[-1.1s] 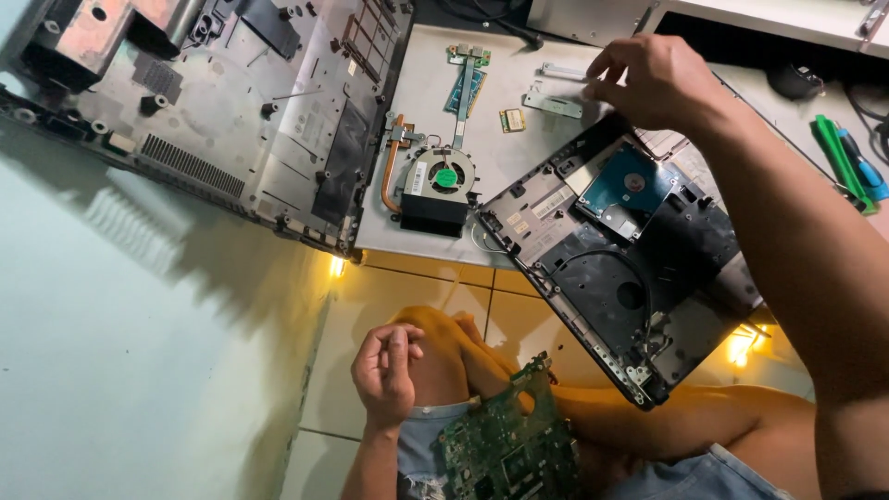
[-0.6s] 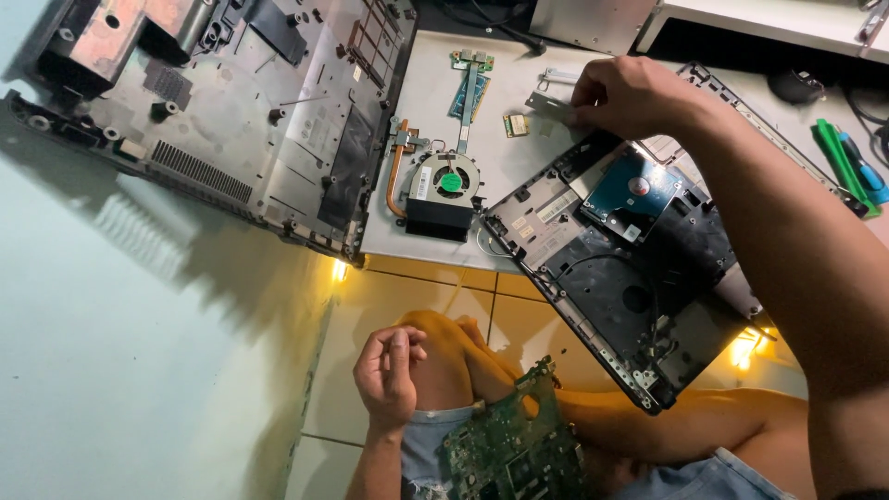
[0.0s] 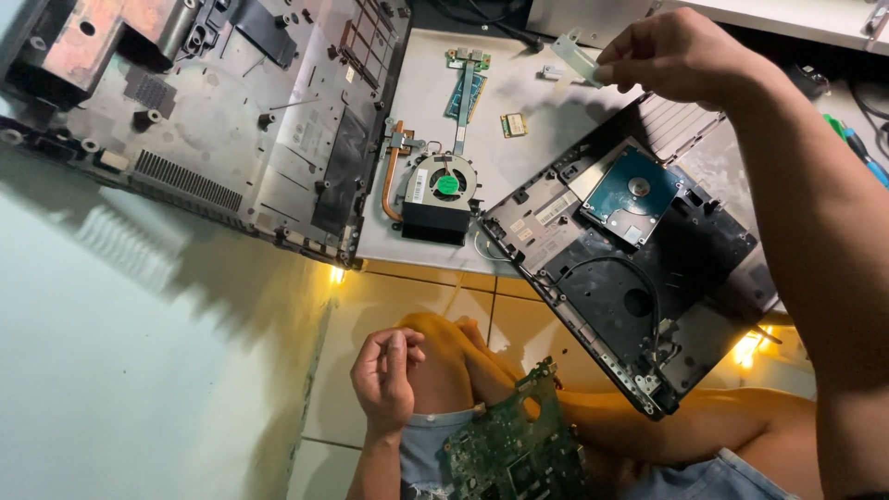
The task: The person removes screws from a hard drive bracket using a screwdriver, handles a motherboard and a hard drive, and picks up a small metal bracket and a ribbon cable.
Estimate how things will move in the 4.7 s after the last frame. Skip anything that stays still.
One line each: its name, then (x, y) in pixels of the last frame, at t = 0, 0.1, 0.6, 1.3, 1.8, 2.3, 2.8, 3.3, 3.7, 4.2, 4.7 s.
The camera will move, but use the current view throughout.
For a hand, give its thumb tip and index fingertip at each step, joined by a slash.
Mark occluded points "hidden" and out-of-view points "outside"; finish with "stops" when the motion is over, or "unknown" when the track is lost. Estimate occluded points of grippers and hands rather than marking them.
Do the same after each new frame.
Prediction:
flat metal bracket: (579, 60) (581, 59) (575, 81) (608, 61) (646, 70) (629, 93) (557, 151) (538, 163) (534, 160) (520, 142) (531, 148)
laptop chassis with blue hard drive: (665, 235) (665, 235) (665, 235) (669, 237) (690, 270) (709, 289) stops
left hand: (398, 339)/(413, 338) (398, 340)/(414, 337) (397, 338)/(414, 337) (582, 332)/(584, 343) (631, 366)/(626, 385) (582, 352)/(579, 347) (514, 159)/(522, 167) (496, 165)/(502, 180) (492, 163)/(499, 180) (480, 153)/(489, 166) (487, 155)/(495, 170)
right hand: (605, 78)/(607, 75) (610, 78)/(609, 73) (615, 81)/(611, 81) (650, 66)/(634, 68) (685, 73)/(664, 81) (675, 87)/(649, 95) (604, 124)/(581, 133) (620, 133)/(613, 129) (617, 129)/(627, 126) (627, 121)/(615, 113) (589, 143)/(587, 134)

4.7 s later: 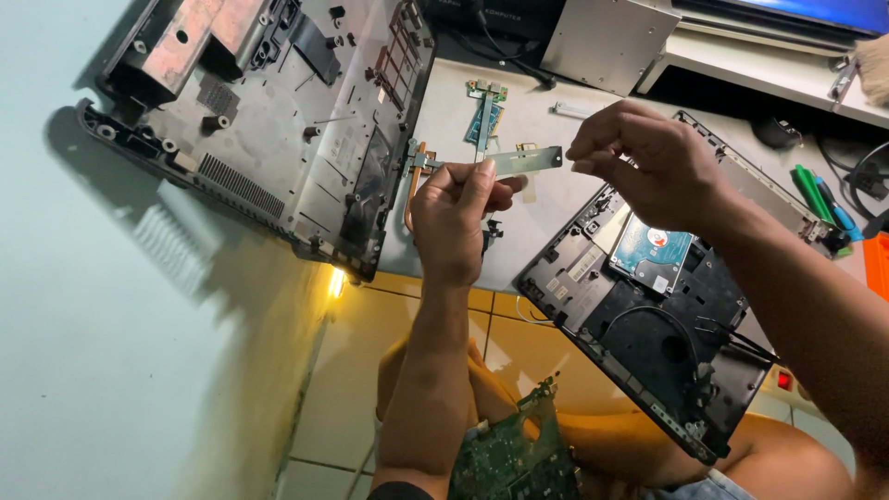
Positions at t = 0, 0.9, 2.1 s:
flat metal bracket: (525, 161) (534, 173) (599, 95)
left hand: (486, 164)/(492, 179) (500, 173)/(509, 187) (485, 162)/(500, 162)
right hand: (577, 160)/(576, 152) (577, 172)/(566, 167) (625, 101)/(634, 95)

